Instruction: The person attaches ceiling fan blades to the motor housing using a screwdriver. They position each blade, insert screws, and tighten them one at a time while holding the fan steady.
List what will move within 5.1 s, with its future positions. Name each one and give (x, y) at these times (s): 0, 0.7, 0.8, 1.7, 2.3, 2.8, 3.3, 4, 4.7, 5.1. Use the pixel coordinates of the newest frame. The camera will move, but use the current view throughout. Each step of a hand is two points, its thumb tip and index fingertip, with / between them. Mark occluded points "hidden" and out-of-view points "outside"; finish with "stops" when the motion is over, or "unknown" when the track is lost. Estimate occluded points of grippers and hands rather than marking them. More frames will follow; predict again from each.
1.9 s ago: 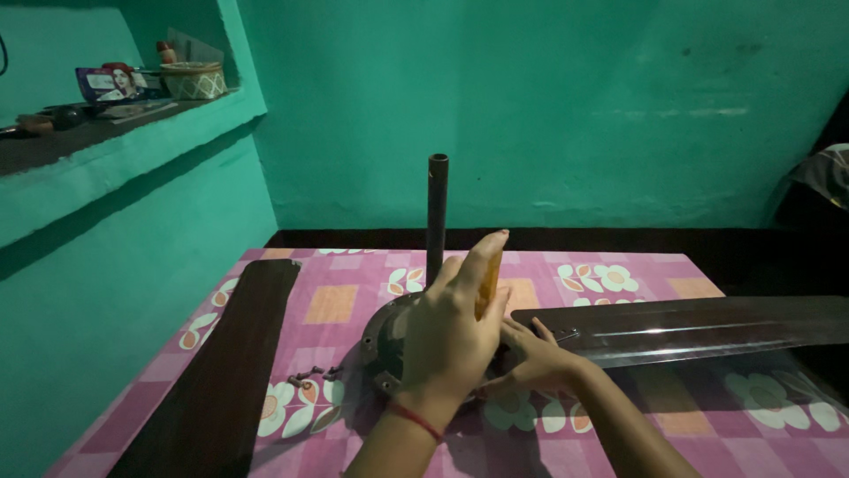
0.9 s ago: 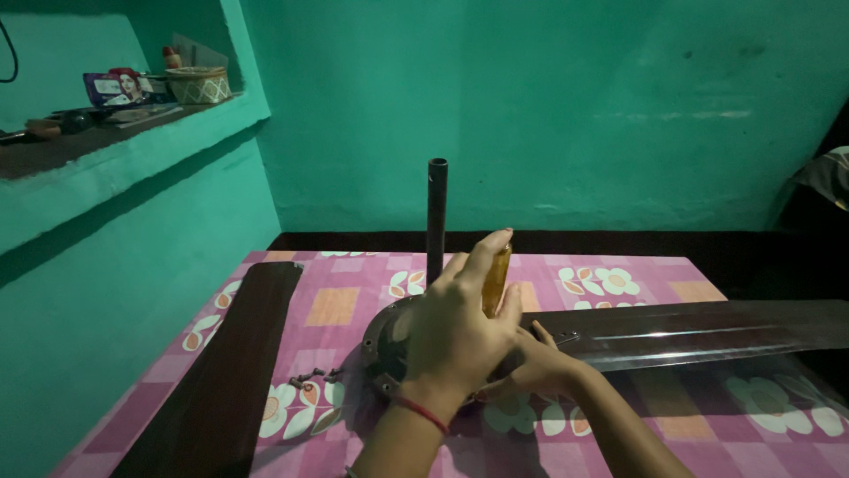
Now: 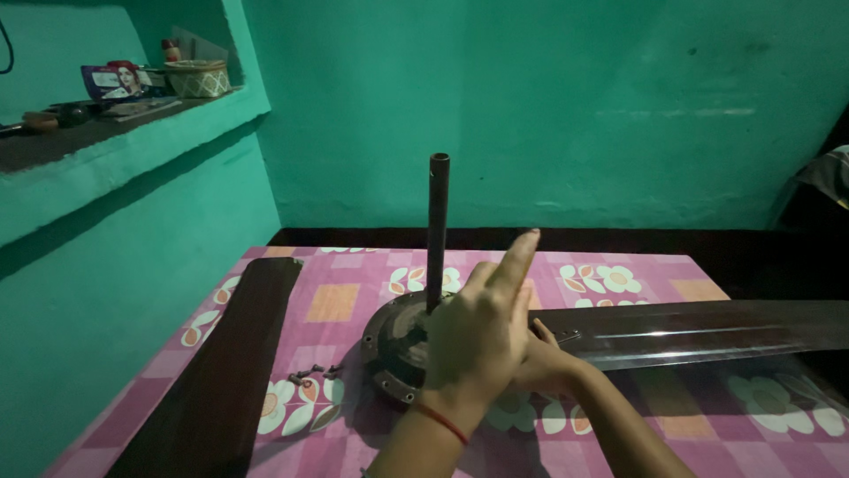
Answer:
yellow-handled screwdriver: hidden hidden (509, 285) (430, 297) (491, 460) (451, 461) stops
small dark screw: hidden hidden hidden hidden hidden (478, 390) (445, 350) (323, 344) hidden hidden
left hand: (534, 282)/(533, 226) (519, 280)/(516, 222) (528, 286)/(517, 232) (448, 292)/(400, 242) (502, 445)/(490, 430) (476, 390)/(474, 386) (449, 352)/(452, 349) (326, 347)/(326, 341) (443, 392)/(443, 384) (473, 455)/(468, 456)
right hand: (491, 388)/(482, 333) (494, 393)/(485, 335) (495, 396)/(486, 336) (486, 403)/(473, 329) (491, 401)/(473, 330) (490, 402)/(474, 329) (483, 401)/(466, 330) (469, 378)/(462, 333) stops

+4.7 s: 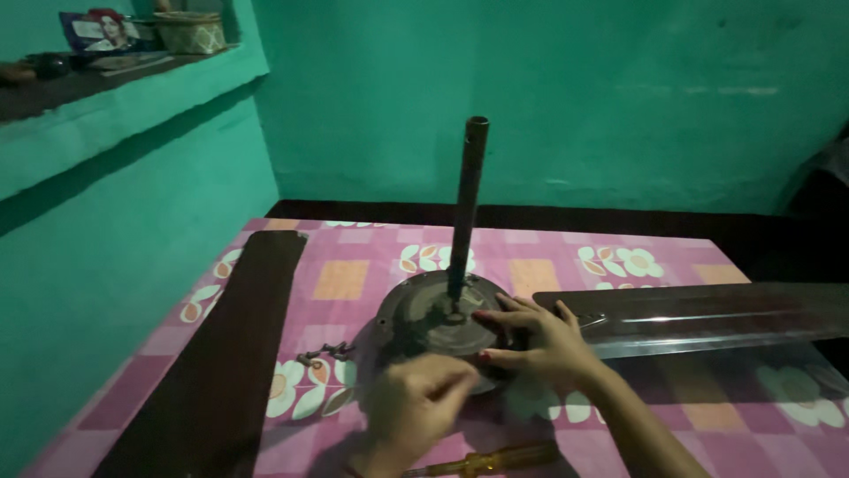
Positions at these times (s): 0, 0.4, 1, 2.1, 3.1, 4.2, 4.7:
yellow-handled screwdriver: (480, 463) (480, 463) (480, 463) hidden hidden (551, 298) (563, 241)
left hand: (468, 377)/(467, 368) (492, 438)/(487, 439) (487, 431)/(477, 427) (317, 334)/(320, 326) (339, 318)/(335, 303) (542, 311)/(527, 287) (551, 252)/(541, 195)
right hand: (486, 364)/(479, 318) (490, 363)/(486, 314) (442, 340)/(435, 324) (348, 345)/(341, 340) (343, 345)/(347, 322) (547, 356)/(531, 312) (552, 355)/(527, 308)

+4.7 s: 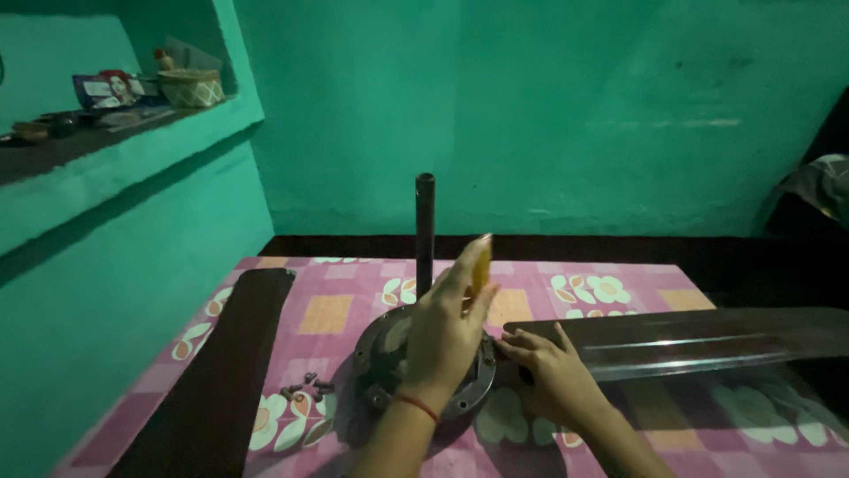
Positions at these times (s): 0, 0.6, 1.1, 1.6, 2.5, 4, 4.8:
yellow-handled screwdriver: (479, 281) (490, 286) (493, 284) (495, 281) (503, 273) (500, 269) (506, 287)
left hand: (498, 286)/(485, 236) (498, 295)/(490, 237) (502, 293)/(492, 231) (506, 284)/(500, 229) (523, 278)/(513, 220) (522, 256)/(508, 220) (459, 307)/(408, 274)
right hand: (516, 383)/(492, 337) (527, 395)/(495, 339) (526, 384)/(493, 339) (523, 396)/(495, 340) (527, 398)/(501, 334) (525, 391)/(493, 336) (498, 252)/(506, 220)

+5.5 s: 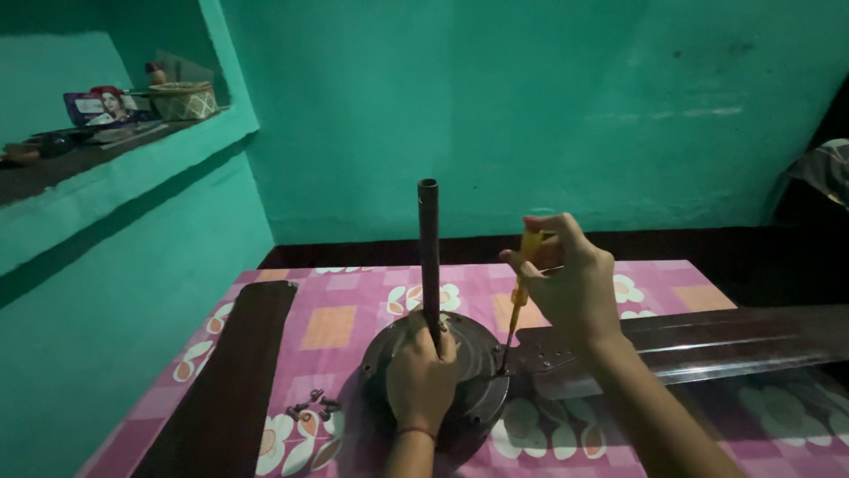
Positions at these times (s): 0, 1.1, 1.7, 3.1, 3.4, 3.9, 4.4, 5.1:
left hand: (444, 327)/(436, 336) (444, 327)/(423, 311) (442, 324)/(424, 303) (440, 326)/(424, 304) (440, 325)/(424, 303) (441, 325)/(421, 300) (440, 324)/(418, 300) (443, 324)/(431, 318)
right hand: (510, 257)/(530, 224) (514, 249)/(519, 210) (514, 260)/(523, 211) (509, 246)/(526, 201) (529, 249)/(547, 197) (527, 262)/(542, 200) (516, 262)/(530, 200) (504, 266)/(514, 200)

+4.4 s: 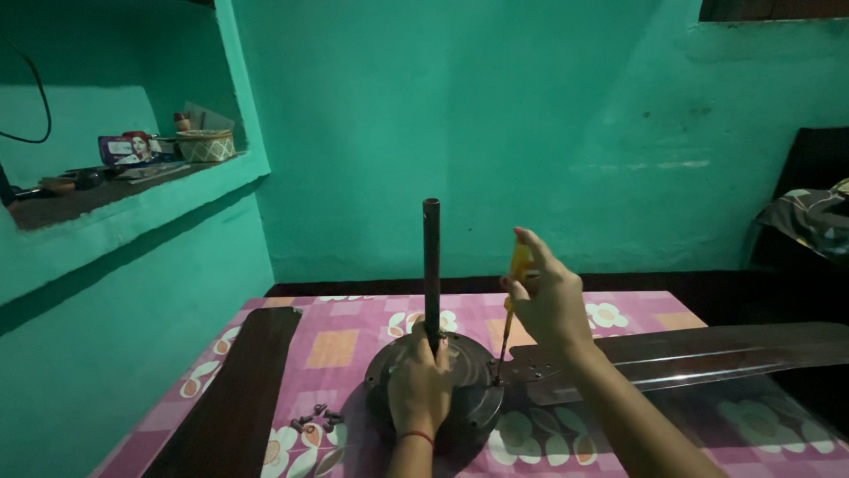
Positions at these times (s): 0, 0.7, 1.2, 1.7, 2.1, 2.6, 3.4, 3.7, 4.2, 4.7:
yellow-handled screwdriver: (511, 301) (504, 300) (505, 301) (509, 304) (503, 304) (499, 297) (505, 294) (506, 289) (489, 272) (509, 299)
left hand: (441, 341)/(422, 320) (445, 340)/(433, 338) (442, 344)/(428, 326) (441, 343)/(425, 329) (441, 344)/(425, 325) (446, 351)/(432, 336) (446, 345)/(430, 326) (445, 346)/(430, 340) stops
right hand: (508, 282)/(518, 228) (498, 285)/(504, 228) (500, 287)/(511, 222) (507, 292)/(521, 225) (487, 280)/(503, 237) (483, 279)/(491, 234) (493, 280)/(504, 223) (496, 276)/(506, 231) (486, 282)/(491, 227) (504, 283)/(521, 227)

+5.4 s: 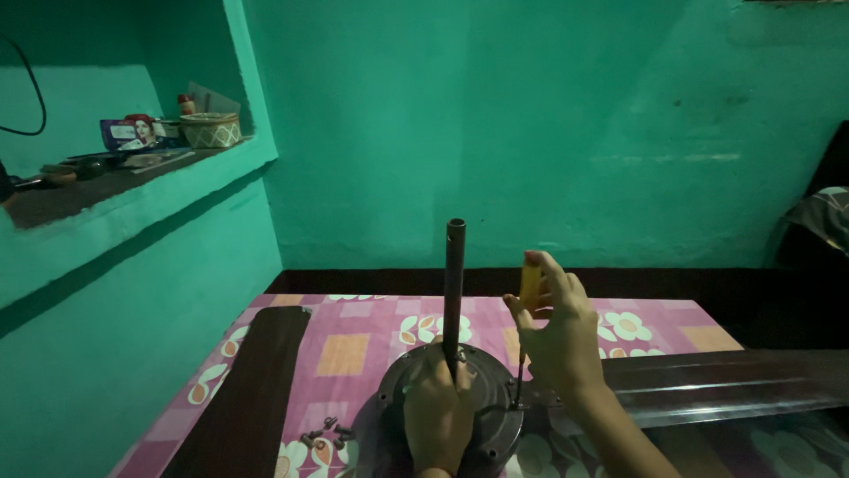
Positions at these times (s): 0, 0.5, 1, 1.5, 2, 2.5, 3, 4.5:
right hand: (510, 301)/(530, 253) (512, 303)/(533, 255) (517, 306)/(532, 255) (521, 303)/(533, 248) (526, 297)/(536, 245) (519, 302)/(526, 252) (518, 303)/(523, 250) (526, 318)/(527, 292)

